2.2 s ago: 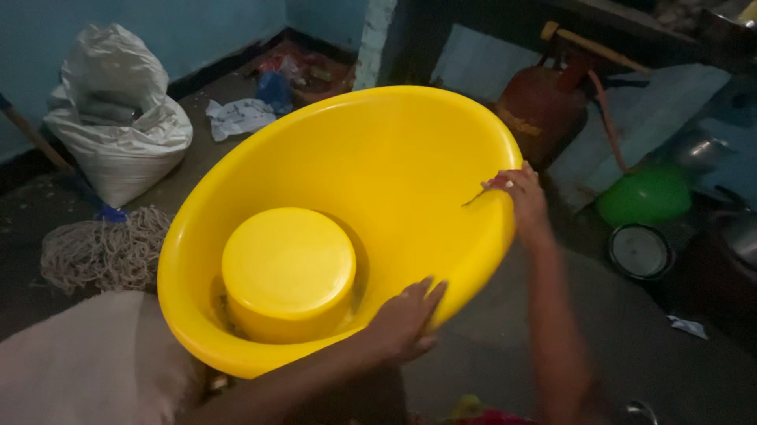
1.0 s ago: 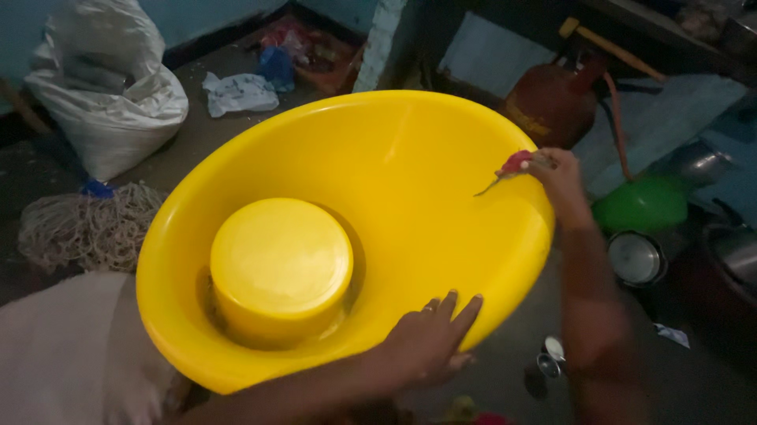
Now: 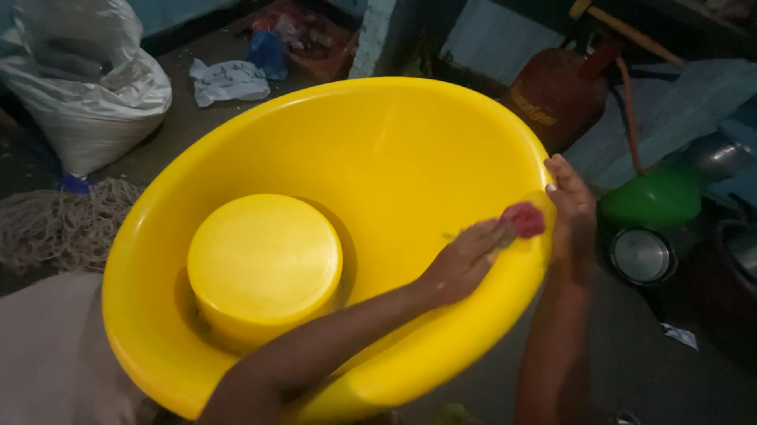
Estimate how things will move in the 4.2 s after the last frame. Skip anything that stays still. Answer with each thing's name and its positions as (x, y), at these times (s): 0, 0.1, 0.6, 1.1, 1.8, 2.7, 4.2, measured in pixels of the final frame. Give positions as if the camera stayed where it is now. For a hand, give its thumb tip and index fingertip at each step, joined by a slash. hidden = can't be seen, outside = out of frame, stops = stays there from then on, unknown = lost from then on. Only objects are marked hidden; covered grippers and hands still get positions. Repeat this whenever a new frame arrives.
red scrubbing cloth: (519, 222) (500, 245) (517, 154) (442, 283) (491, 194) (459, 284) (450, 220)
left hand: (492, 256)/(503, 228) (473, 281)/(486, 249) (505, 189)/(508, 167) (424, 311)/(429, 277) (492, 218)/(495, 186) (455, 321)/(459, 271) (456, 234)/(456, 224)
right hand: (552, 185)/(552, 158) (553, 187)/(552, 161) (548, 200)/(542, 172) (542, 201)/(538, 173) (538, 205)/(537, 176) (536, 199)/(534, 173) (535, 201)/(530, 175)

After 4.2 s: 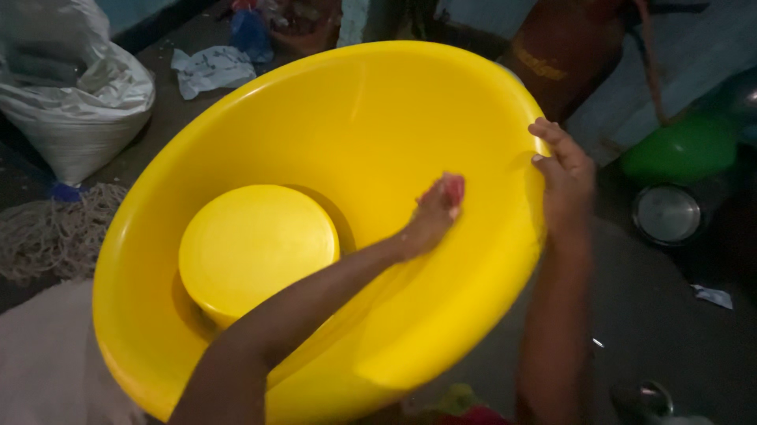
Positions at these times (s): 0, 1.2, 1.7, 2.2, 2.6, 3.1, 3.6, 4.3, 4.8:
red scrubbing cloth: (450, 190) (472, 174) (379, 134) (423, 145) (402, 147) (377, 141) (492, 99) (530, 156) (480, 67)
left hand: (457, 206)/(457, 194) (482, 197)/(490, 173) (416, 136)/(409, 117) (445, 147)/(431, 122) (428, 147)/(420, 129) (399, 124)/(390, 117) (514, 125)/(504, 82) (528, 193)/(554, 165) (505, 81)/(511, 74)
right hand: (538, 161)/(531, 132) (537, 160)/(532, 131) (537, 163)/(528, 131) (540, 164)/(530, 134) (542, 162)/(534, 133) (543, 162)/(533, 134) (543, 159)/(546, 123) (614, 147)/(595, 115) (602, 153)/(588, 118)

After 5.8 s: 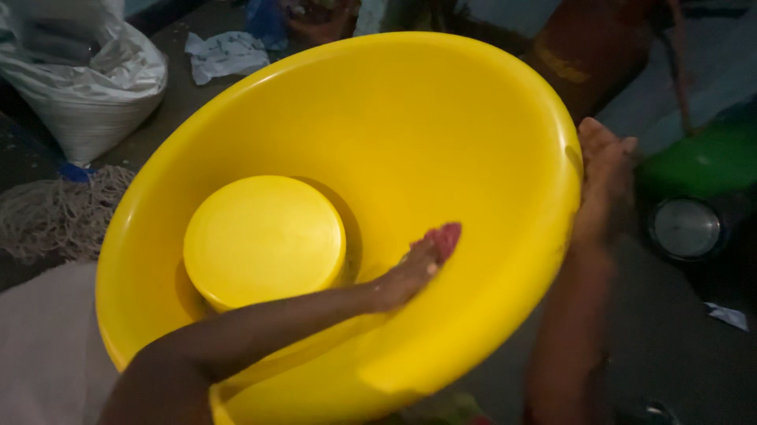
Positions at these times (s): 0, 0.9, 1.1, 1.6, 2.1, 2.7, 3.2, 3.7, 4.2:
large yellow plastic basin: (343, 227) (343, 223) (343, 220) (353, 224) (351, 220) (355, 221) (352, 222) (355, 219) (359, 220)
red scrubbing cloth: (442, 241) (433, 182) (476, 233) (447, 237) (395, 167) (397, 286) (405, 243) (387, 176) (358, 301)
left hand: (447, 275)/(459, 241) (450, 185)/(453, 185) (468, 239)/(480, 240) (445, 265)/(459, 230) (412, 178)/(403, 164) (398, 306)/(403, 295) (412, 250)/(414, 242) (410, 178)/(401, 172) (352, 307)/(363, 293)
right hand: (631, 144)/(592, 124) (630, 139)/(583, 125) (628, 146)/(579, 125) (632, 150)/(588, 136) (639, 154)/(585, 129) (625, 152)/(586, 131) (629, 155)/(595, 133) (636, 151)/(597, 127) (620, 149)/(577, 152)

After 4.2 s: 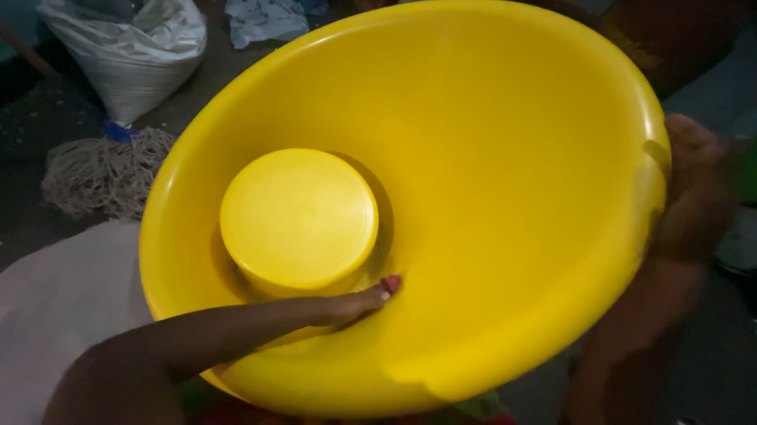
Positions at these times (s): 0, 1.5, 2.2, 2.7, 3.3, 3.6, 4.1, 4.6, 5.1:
large yellow plastic basin: (402, 203) (394, 203) (394, 202) (392, 204) (385, 198) (385, 194) (395, 199) (395, 200) (401, 208)
red scrubbing cloth: (390, 284) (409, 281) (383, 311) (390, 304) (385, 298) (386, 299) (390, 293) (422, 252) (367, 313)
left hand: (386, 291)/(395, 276) (400, 292)/(415, 290) (383, 318)/(393, 314) (378, 314)/(392, 309) (378, 309)/(391, 281) (380, 311)/(383, 309) (396, 292)/(390, 300) (430, 237)/(424, 255) (377, 310)/(358, 319)
right hand: (722, 154)/(662, 152) (721, 149)/(679, 131) (672, 173)/(684, 136) (636, 201)/(676, 163) (614, 204)/(657, 169) (623, 202)/(663, 170) (636, 207)/(682, 167) (641, 218)/(685, 180) (629, 210)/(679, 171)

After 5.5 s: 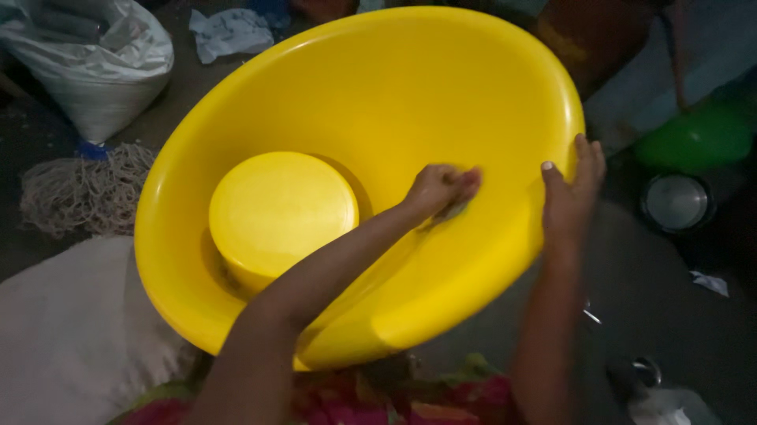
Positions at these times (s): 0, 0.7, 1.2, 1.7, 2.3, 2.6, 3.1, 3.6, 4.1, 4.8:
large yellow plastic basin: (361, 187) (354, 186) (348, 190) (340, 186) (346, 185) (350, 187) (340, 190) (347, 200) (347, 197) (331, 212)
red scrubbing cloth: (465, 187) (567, 160) (538, 161) (538, 116) (537, 92) (542, 100) (544, 138) (537, 100) (543, 94) (539, 112)
left hand: (463, 179)/(461, 192) (552, 202)/(555, 170) (513, 250)/(544, 196) (520, 251)/(547, 193) (515, 258)/(545, 203) (512, 263)/(546, 210) (483, 292)/(525, 238) (463, 341)/(521, 280) (475, 326)/(529, 266) (535, 159)/(540, 118)
right hand: (548, 166)/(579, 135) (566, 153)/(574, 136) (547, 176)/(542, 150) (555, 112)/(550, 94) (544, 79)/(535, 75) (552, 87)/(546, 82) (563, 139)/(548, 128) (549, 90)/(535, 85) (560, 100)/(551, 99) (559, 120)/(541, 109)

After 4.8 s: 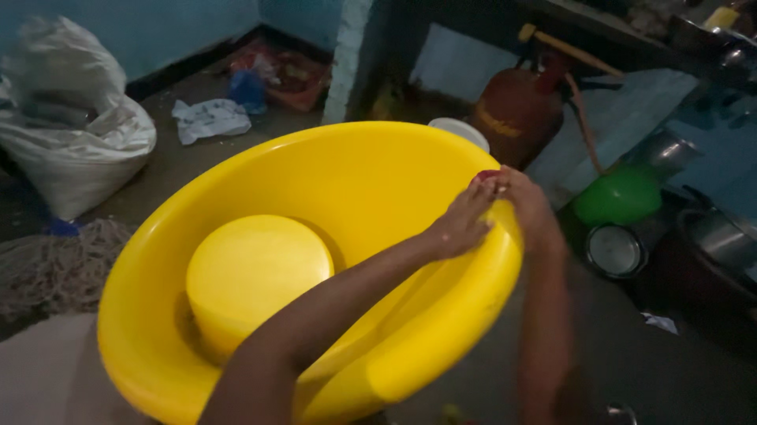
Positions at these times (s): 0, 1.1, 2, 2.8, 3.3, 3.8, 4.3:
large yellow plastic basin: (315, 272) (325, 259) (328, 261) (324, 263) (327, 259) stops
red scrubbing cloth: (488, 181) (469, 164) (469, 139) (477, 162) (443, 172) (420, 212) (419, 206)
left hand: (491, 219)/(491, 186) (463, 174)/(461, 156) (461, 147)/(469, 132) (470, 172)/(481, 165) (446, 177)/(448, 165) (415, 222)/(428, 210) (436, 220)/(434, 201)
right hand: (504, 187)/(490, 178) (510, 191)/(503, 165) (512, 188)/(503, 172) (509, 190)/(503, 167) (513, 193)/(507, 173) stops

